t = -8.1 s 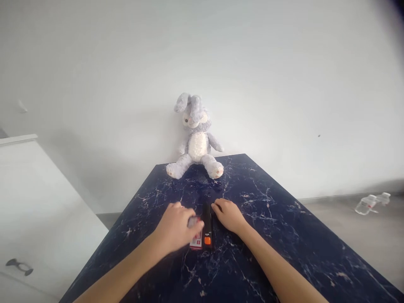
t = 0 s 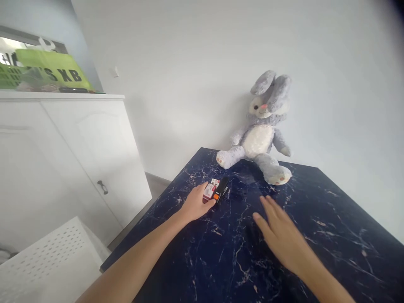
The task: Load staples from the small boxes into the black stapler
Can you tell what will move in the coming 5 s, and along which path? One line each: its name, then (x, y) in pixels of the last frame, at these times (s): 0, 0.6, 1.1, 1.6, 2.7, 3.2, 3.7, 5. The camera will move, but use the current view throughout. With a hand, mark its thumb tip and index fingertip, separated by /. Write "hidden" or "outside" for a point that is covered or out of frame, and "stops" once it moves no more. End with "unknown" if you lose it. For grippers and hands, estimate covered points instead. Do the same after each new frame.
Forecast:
black stapler with orange button: (221, 190) (221, 190) (221, 190) (222, 189) (220, 195) (223, 196) (233, 209) (228, 202)
red and white staple box: (207, 199) (212, 192) stops
left hand: (215, 200)/(211, 184) (210, 195)/(210, 187) (208, 193)/(208, 187) (218, 199)/(218, 188) (204, 187)/(208, 184) (216, 200)/(219, 187) (224, 213)/(228, 204) (209, 190)/(213, 185)
right hand: (254, 218)/(257, 204) (248, 219)/(249, 207) (250, 220)/(249, 208) (252, 220)/(249, 209) (252, 220)/(250, 209) (252, 219)/(249, 208) (251, 219)/(250, 220) (257, 218)/(244, 211)

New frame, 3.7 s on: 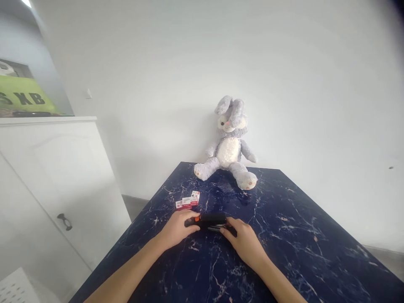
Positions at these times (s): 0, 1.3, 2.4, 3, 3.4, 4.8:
black stapler with orange button: (208, 221) (202, 214) (203, 211) stops
red and white staple box: (189, 200) (187, 201) (211, 222) (209, 222) (210, 227) (213, 230)
left hand: (200, 227)/(203, 216) (185, 205)/(189, 200) (204, 223)/(207, 213) (203, 220)/(204, 217) (207, 225)/(207, 224) (210, 228)/(207, 227)
right hand: (225, 228)/(225, 229) (230, 226)/(218, 221) (224, 220)/(223, 216) (224, 221)/(219, 219) (224, 221)/(223, 219) (227, 221)/(225, 221)

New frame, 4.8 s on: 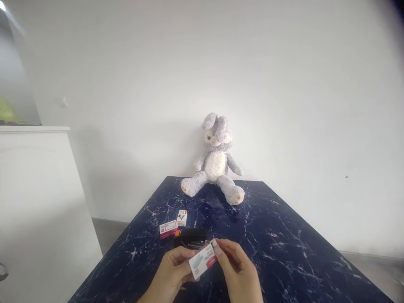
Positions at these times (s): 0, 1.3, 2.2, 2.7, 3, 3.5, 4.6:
red and white staple box: (203, 260) (200, 255) (198, 265) (199, 255) (198, 258) (198, 257) (172, 234)
left hand: (200, 258)/(196, 257) (194, 251)/(194, 249) (193, 282)/(202, 245) (195, 252)/(200, 241) (196, 255)/(199, 246) (197, 257)/(200, 245) (177, 240)/(178, 220)
right hand: (218, 247)/(216, 246) (214, 252)/(211, 247) (206, 259)/(201, 255) (211, 254)/(210, 258) (208, 258)/(208, 254) (211, 254)/(206, 251) (211, 258)/(210, 246)

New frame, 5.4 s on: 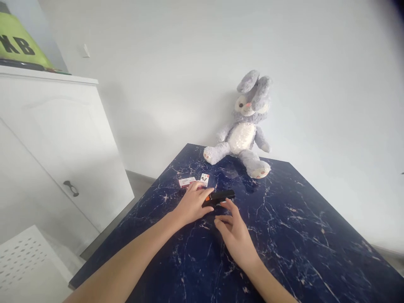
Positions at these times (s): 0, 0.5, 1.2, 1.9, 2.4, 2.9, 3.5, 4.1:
black stapler with orange button: (219, 198) (219, 199) (201, 187) stops
red and white staple box: (191, 187) (191, 187) (192, 180) (185, 181) (186, 183) (190, 183) stops
left hand: (214, 209)/(215, 189) (214, 209)/(216, 191) (188, 186)/(191, 178) (181, 180)/(182, 176) (183, 186)/(183, 188) (235, 234)/(241, 214) (234, 237)/(241, 219) (232, 234)/(240, 219)
right hand: (222, 216)/(230, 199) (226, 212)/(234, 193) (226, 215)/(222, 205) (213, 179)/(205, 170) (222, 188)/(216, 183) (250, 230)/(250, 212) unknown

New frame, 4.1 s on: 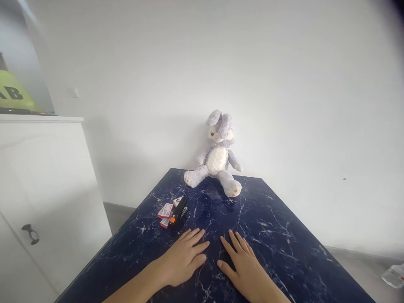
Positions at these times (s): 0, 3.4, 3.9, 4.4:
right hand: (220, 259)/(222, 235) (226, 261)/(214, 249) (222, 262)/(211, 250) (216, 258)/(212, 240)

